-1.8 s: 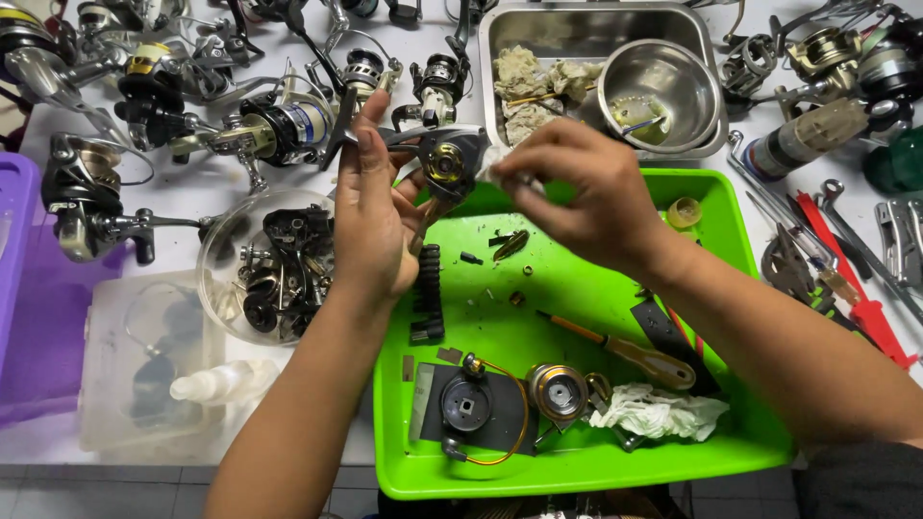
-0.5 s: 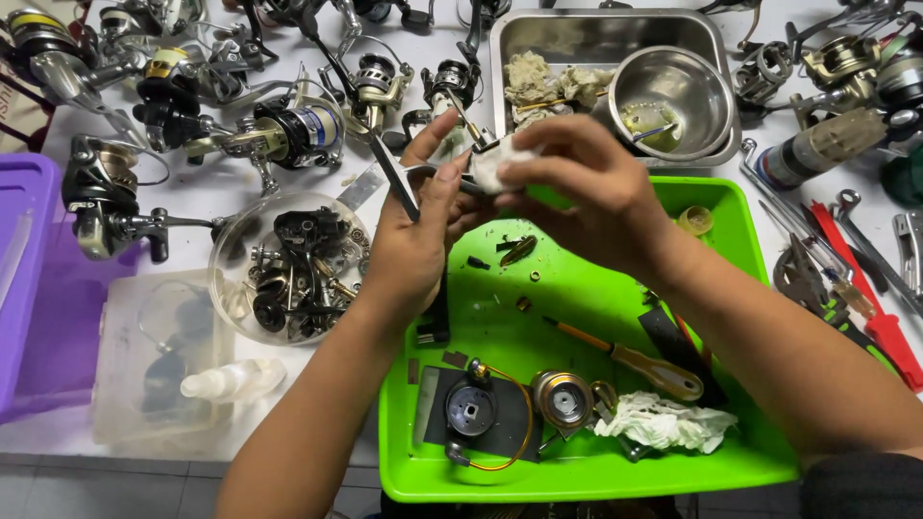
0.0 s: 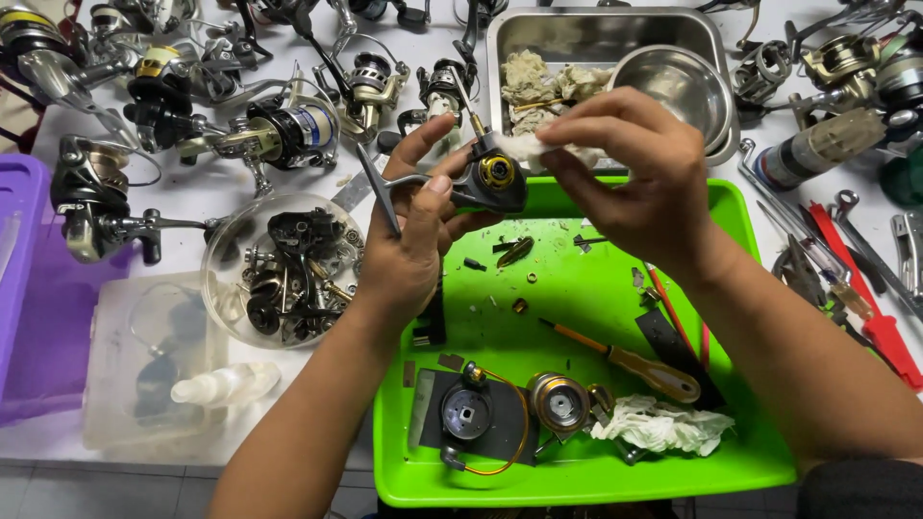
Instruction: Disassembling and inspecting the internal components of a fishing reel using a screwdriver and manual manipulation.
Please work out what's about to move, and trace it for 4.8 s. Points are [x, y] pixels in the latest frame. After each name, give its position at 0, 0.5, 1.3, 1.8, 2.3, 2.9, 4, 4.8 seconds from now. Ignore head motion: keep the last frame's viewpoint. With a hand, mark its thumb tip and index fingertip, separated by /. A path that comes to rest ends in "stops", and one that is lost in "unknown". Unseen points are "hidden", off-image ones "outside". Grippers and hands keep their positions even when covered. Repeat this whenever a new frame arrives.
dark fishing reel body with gold trim: [483, 177] [486, 203] [479, 174] [485, 181] [516, 217] [516, 216] [519, 223] [468, 180]
small white tissue wad: [528, 148] [508, 169] [567, 71] [550, 92] stops
left hand: [442, 181]/[448, 126] [453, 197]/[461, 144] [436, 183]/[436, 130] [441, 180]/[446, 131] [479, 215]/[494, 166] [475, 211]/[492, 165] [483, 211]/[502, 166] [423, 174]/[429, 131]
right hand: [543, 149]/[545, 134] [526, 187]/[507, 172] [564, 90]/[564, 64] [554, 133]/[550, 108] [548, 199]/[544, 210] [552, 198]/[544, 208] [564, 199]/[543, 192] [530, 264]/[517, 238]

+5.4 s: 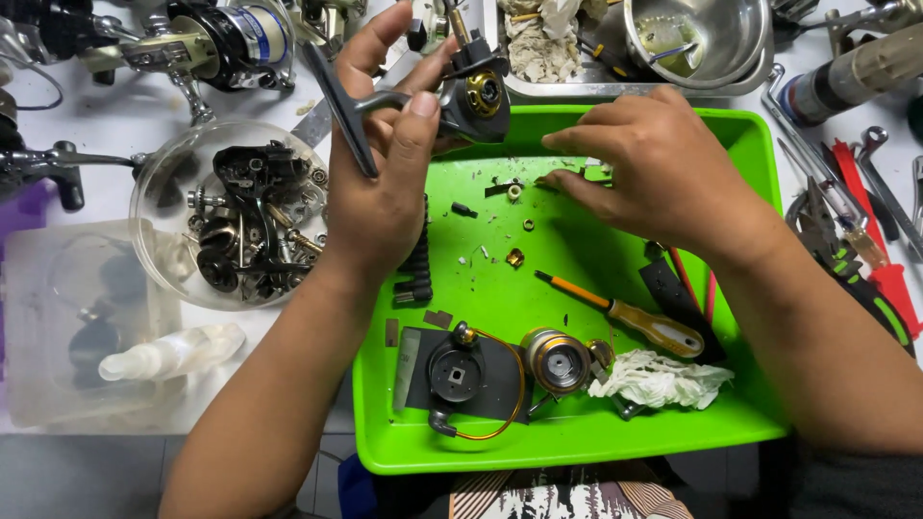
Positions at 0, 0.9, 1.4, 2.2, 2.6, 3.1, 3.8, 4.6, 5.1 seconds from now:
dark fishing reel body with gold trim: [473, 104] [548, 129] [550, 146] [477, 90] [476, 86] [478, 89] [497, 137] [484, 224] [479, 197]
curved gold and black trim piece: [527, 199] [559, 199] stops
small cream bushing: [515, 192] [515, 192] [515, 192] [515, 192] [528, 178] [546, 158] [620, 94] [703, 0] [697, 3]
left hand: [430, 101]/[402, 20] [558, 242]/[512, 55] [558, 295]/[536, 60] [535, 219]/[459, 13] [542, 223]/[463, 14] [542, 224]/[465, 10] [541, 255]/[505, 72] [500, 309]/[511, 143] [590, 63]/outside
right hand: [549, 181]/[548, 147] [535, 159]/[540, 135] [541, 174]/[540, 141] [546, 158]/[542, 124] [526, 213]/[512, 189] [554, 164]/[539, 156] [629, 103]/[618, 93] [715, 14]/outside [701, 14]/outside

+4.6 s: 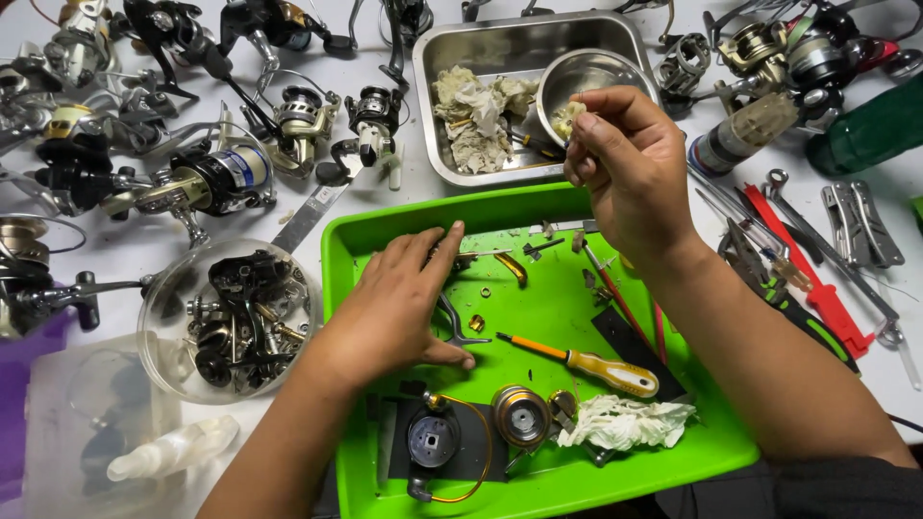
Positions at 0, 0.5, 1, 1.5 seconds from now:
dark fishing reel body with gold trim: [446, 296] [434, 274] stops
small white tissue wad: [486, 105] [486, 100] [486, 95] [512, 160]
small cream bushing: [573, 112] [570, 114] [561, 118] [529, 151]
left hand: [469, 370]/[458, 225] [502, 162]/[502, 107] [472, 99]/[472, 99] [504, 176]/[507, 158]
right hand: [583, 121]/[580, 111] [574, 122]/[571, 109] [563, 126]/[560, 107] [535, 159]/[531, 137]

